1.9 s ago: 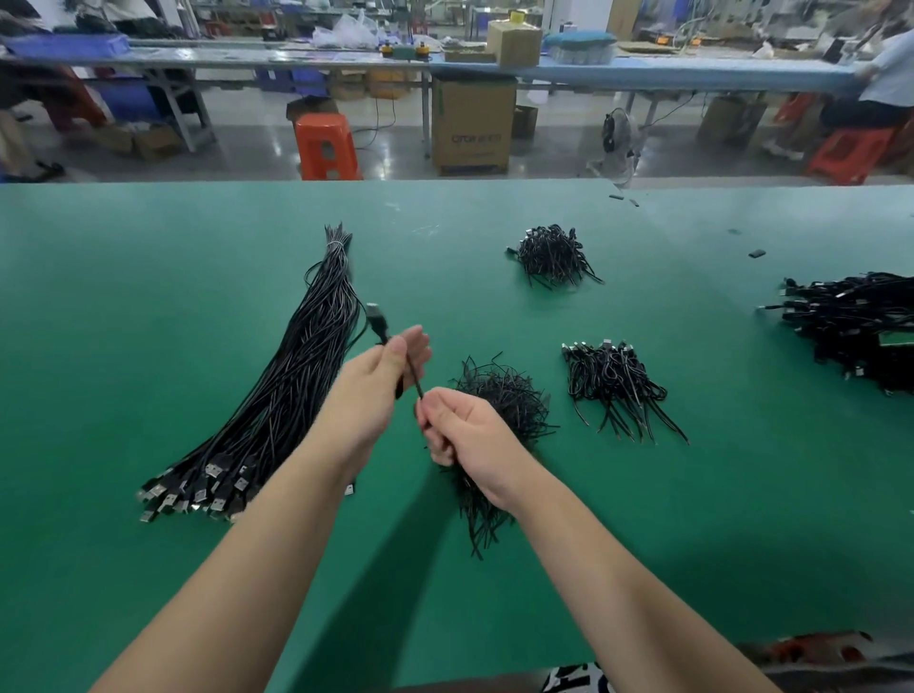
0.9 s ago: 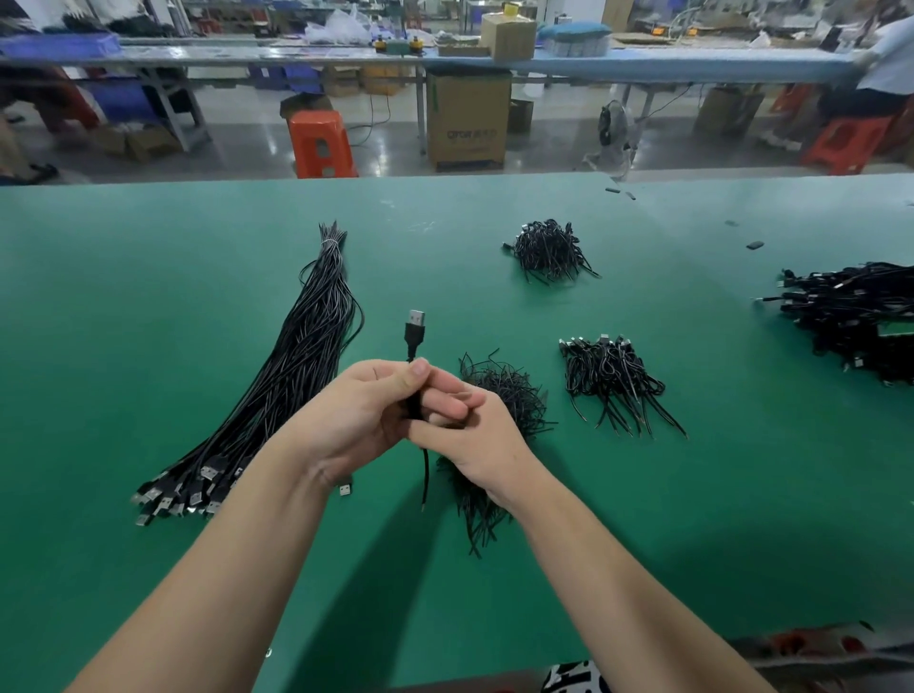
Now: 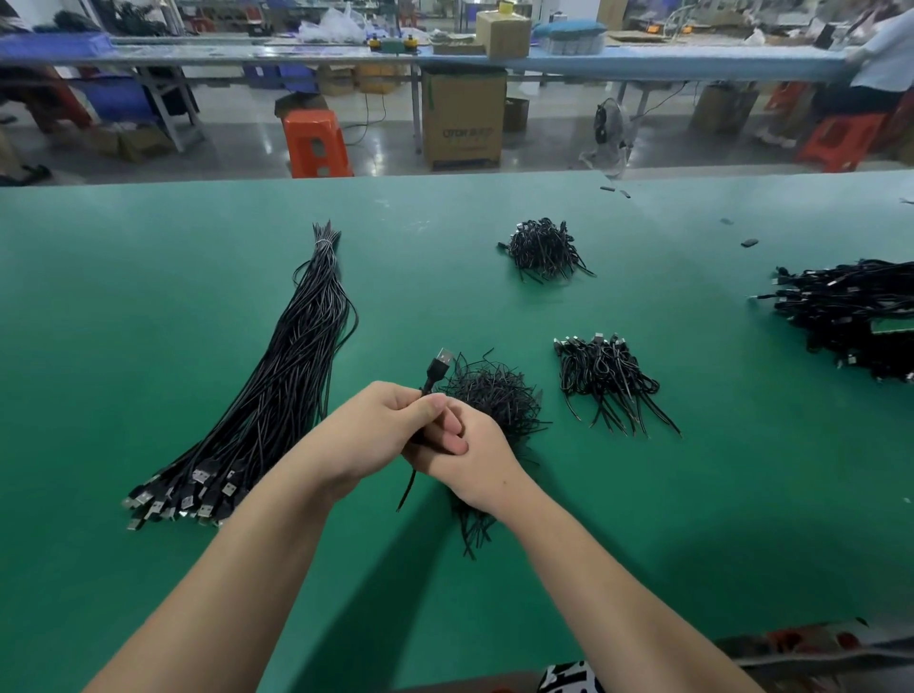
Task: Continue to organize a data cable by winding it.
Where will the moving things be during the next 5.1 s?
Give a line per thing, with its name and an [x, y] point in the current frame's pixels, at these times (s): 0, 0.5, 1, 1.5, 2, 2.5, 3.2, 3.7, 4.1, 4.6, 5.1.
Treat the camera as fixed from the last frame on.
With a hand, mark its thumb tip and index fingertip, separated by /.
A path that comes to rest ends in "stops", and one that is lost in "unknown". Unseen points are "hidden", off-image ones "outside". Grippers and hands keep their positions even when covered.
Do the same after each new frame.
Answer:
black USB cable: [427, 400] [422, 401] [414, 397] [422, 379] [493, 361] [494, 373] [486, 372] [432, 399] [434, 401] [442, 399] [428, 419]
black twist tie: hidden hidden hidden hidden hidden [432, 440] [403, 450] [409, 407] [431, 415] stops
left hand: [442, 395]/[454, 437] [425, 376]/[400, 423] [422, 394]/[414, 406] [436, 384]/[429, 393] [414, 419]/[418, 421] [417, 439]/[421, 442] [374, 453]/[380, 449] [396, 412]/[397, 415] [426, 412]/[429, 418] [413, 405]/[436, 407] [423, 400]/[430, 409]
right hand: [405, 453]/[409, 424] [430, 419]/[427, 406] [419, 421]/[417, 419] [435, 397]/[429, 419] [493, 371]/[498, 400] [495, 385]/[496, 410] [487, 385]/[485, 412] [434, 411]/[437, 438] [438, 410]/[436, 433] [435, 405]/[437, 432] [437, 413]/[438, 439]

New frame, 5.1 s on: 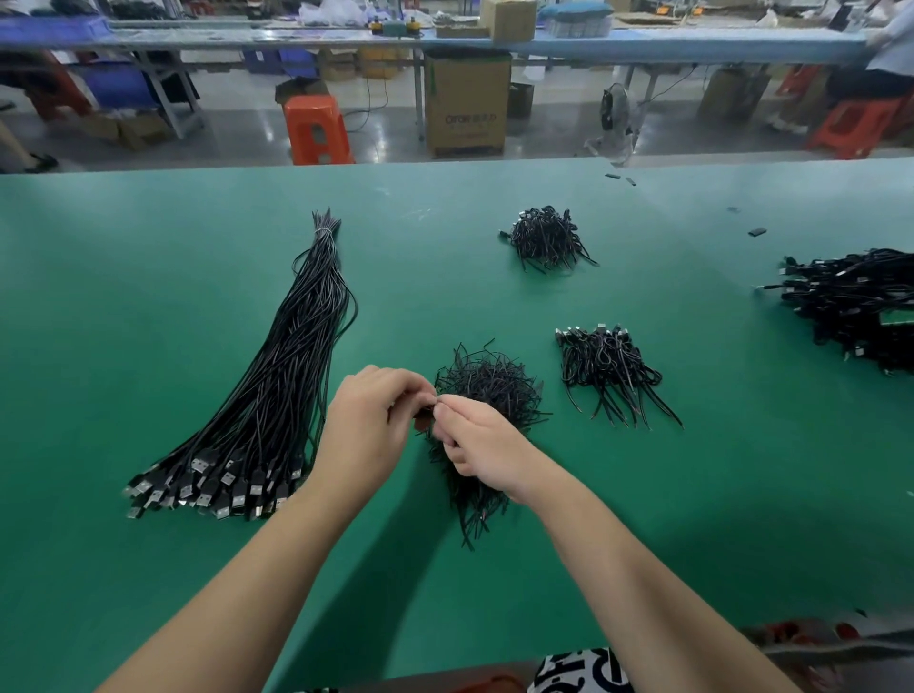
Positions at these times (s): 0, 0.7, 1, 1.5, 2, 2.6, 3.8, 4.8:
black USB cable: [427, 410] [424, 421] [424, 413] [429, 422] [401, 414] [435, 389] [442, 395] [438, 407]
black twist tie: [434, 400] [431, 409] [430, 405] [430, 418] [402, 408] [427, 388] [429, 386] [438, 391]
left hand: [422, 391]/[429, 400] [430, 401]/[423, 405] [428, 381]/[425, 405] [425, 410]/[427, 418] [395, 398]/[394, 413] [419, 386]/[419, 394] [410, 383]/[421, 392] [398, 388]/[422, 383]
right hand: [436, 404]/[437, 430] [435, 417]/[436, 434] [437, 413]/[447, 428] [435, 428]/[451, 440] [460, 384]/[459, 358] [432, 387]/[422, 398] [437, 383]/[425, 374] [442, 362]/[414, 395]

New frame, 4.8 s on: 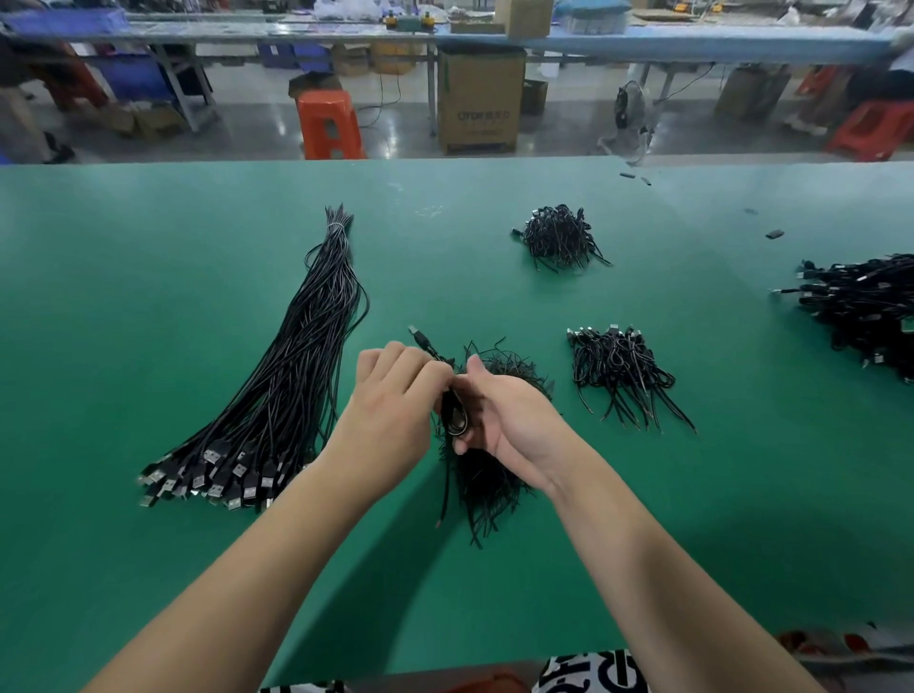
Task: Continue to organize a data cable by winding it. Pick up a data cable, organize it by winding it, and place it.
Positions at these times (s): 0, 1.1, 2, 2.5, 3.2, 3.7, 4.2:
black USB cable: [451, 404] [528, 361] hidden hidden hidden hidden hidden
black USB cable: hidden hidden hidden hidden [344, 422] [354, 419] [365, 415]
left hand: [412, 384]/[436, 380] [378, 429]/[366, 398] [361, 442]/[357, 425] [359, 437]/[354, 422] [312, 433]/[324, 408] [330, 437]/[338, 408] [365, 432]/[363, 428]
right hand: [456, 360]/[427, 392] [519, 362]/[525, 357] [583, 356]/[606, 366] [467, 338]/[471, 346] [352, 468]/[359, 448] [374, 473]/[373, 459] [424, 413]/[409, 404]

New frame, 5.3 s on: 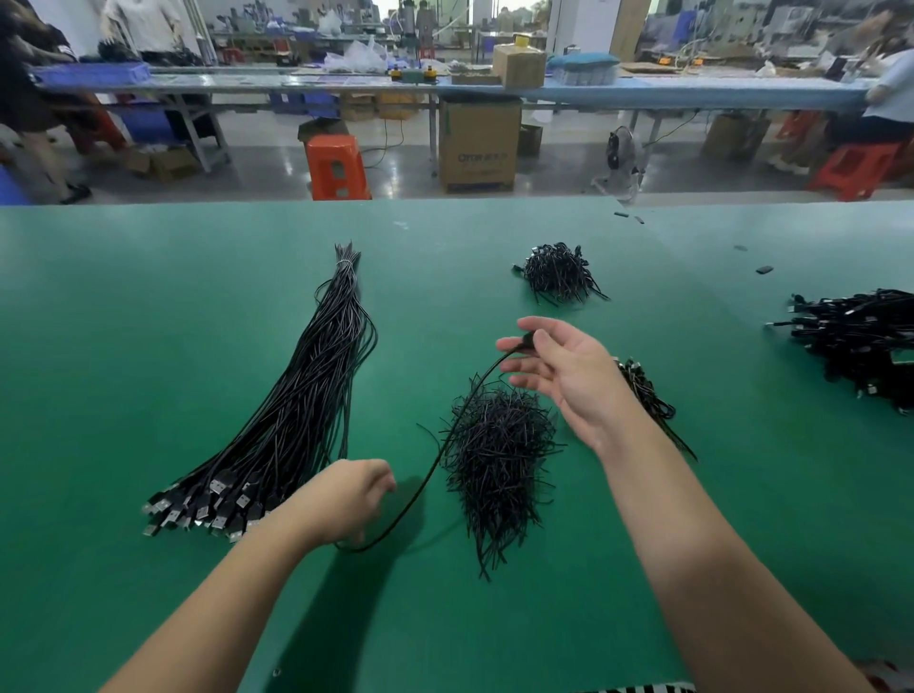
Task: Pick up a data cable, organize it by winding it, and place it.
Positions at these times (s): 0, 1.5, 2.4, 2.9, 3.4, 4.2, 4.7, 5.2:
black USB cable: [421, 489] [377, 416] [408, 430] [434, 446] [434, 433] [423, 444] [422, 414] [385, 399]
left hand: [389, 476]/[389, 492] [323, 300]/[385, 310] [391, 382]/[427, 390] [419, 420]/[438, 468] [420, 432]/[426, 466] [418, 445]/[428, 484] [420, 415]/[440, 424] [373, 354]/[411, 363]
right hand: [536, 334]/[520, 328] [389, 426]/[402, 464] [414, 426]/[420, 458] [438, 420]/[446, 449] [429, 413]/[433, 443] [433, 420]/[439, 447] [430, 400]/[435, 436] [426, 429]/[426, 462]

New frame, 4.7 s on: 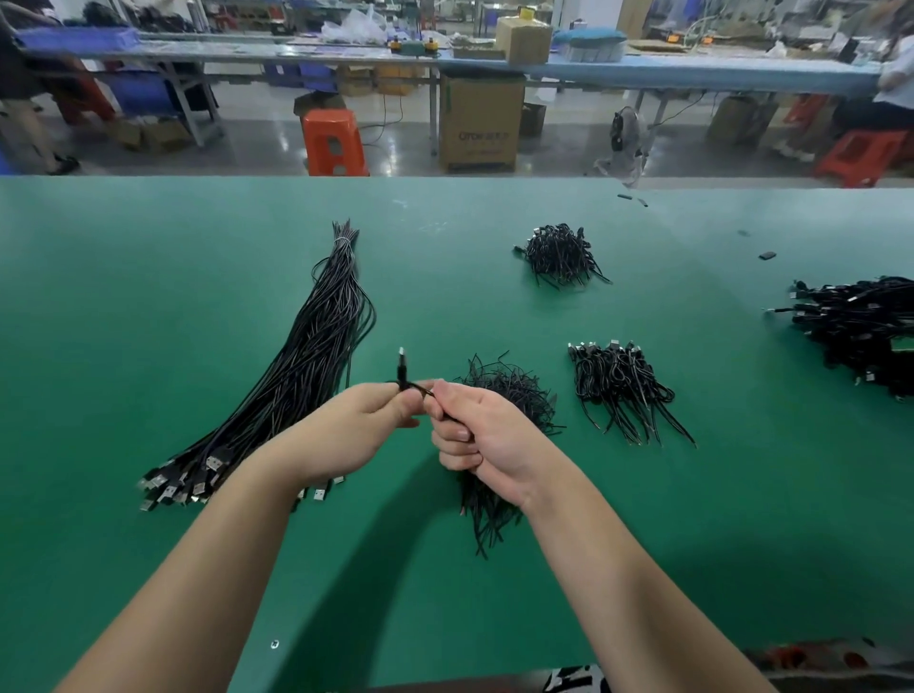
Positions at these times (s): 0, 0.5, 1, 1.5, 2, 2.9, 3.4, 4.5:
black USB cable: [423, 393] [386, 377] [400, 394] [417, 418] [424, 412] [423, 404] [412, 427] [457, 400]
left hand: [420, 393]/[441, 403] [374, 331]/[412, 340] [399, 348]/[421, 367] [438, 381]/[444, 425] [441, 399]/[453, 437] [447, 397]/[428, 394] [421, 415]/[405, 423] [424, 414]/[426, 404]
right hand: [431, 379]/[436, 415] [427, 408]/[427, 441] [390, 444]/[390, 421] [404, 455]/[426, 441] [407, 449]/[427, 429] [423, 424]/[423, 422] [402, 452]/[406, 467] [447, 415]/[442, 433]

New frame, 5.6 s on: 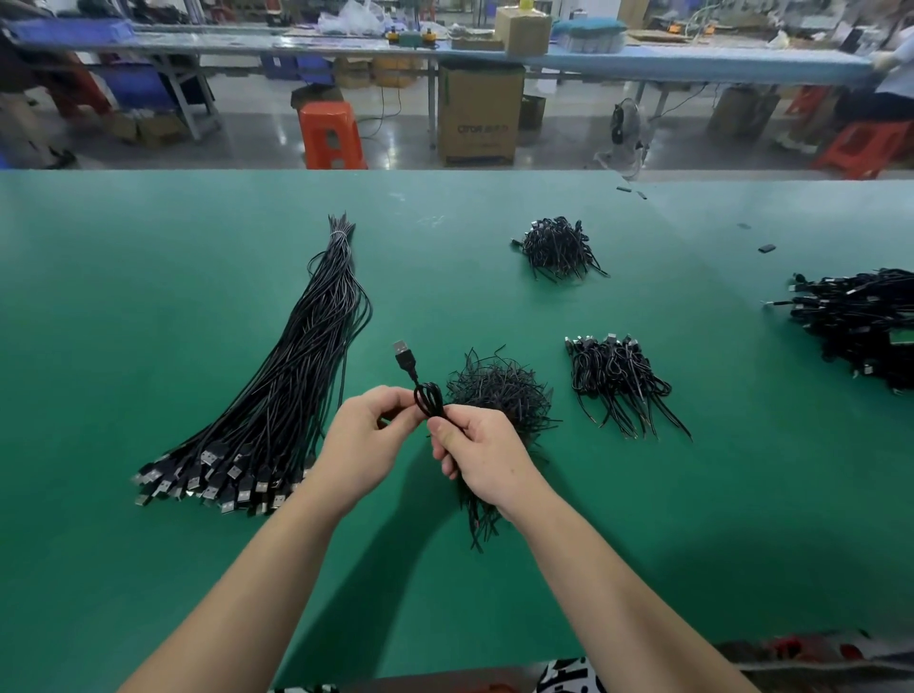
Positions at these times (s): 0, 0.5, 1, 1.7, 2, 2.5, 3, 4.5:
black USB cable: [431, 404] [449, 392] [436, 424] [440, 425] [422, 425] [426, 421] [443, 430] [435, 441]
right hand: [431, 421]/[426, 443] [445, 403]/[426, 417] [426, 413]/[417, 428] [427, 417]/[448, 446] [424, 418]/[447, 445] [422, 420]/[420, 410] [433, 422]/[431, 420] [429, 425]/[429, 429]

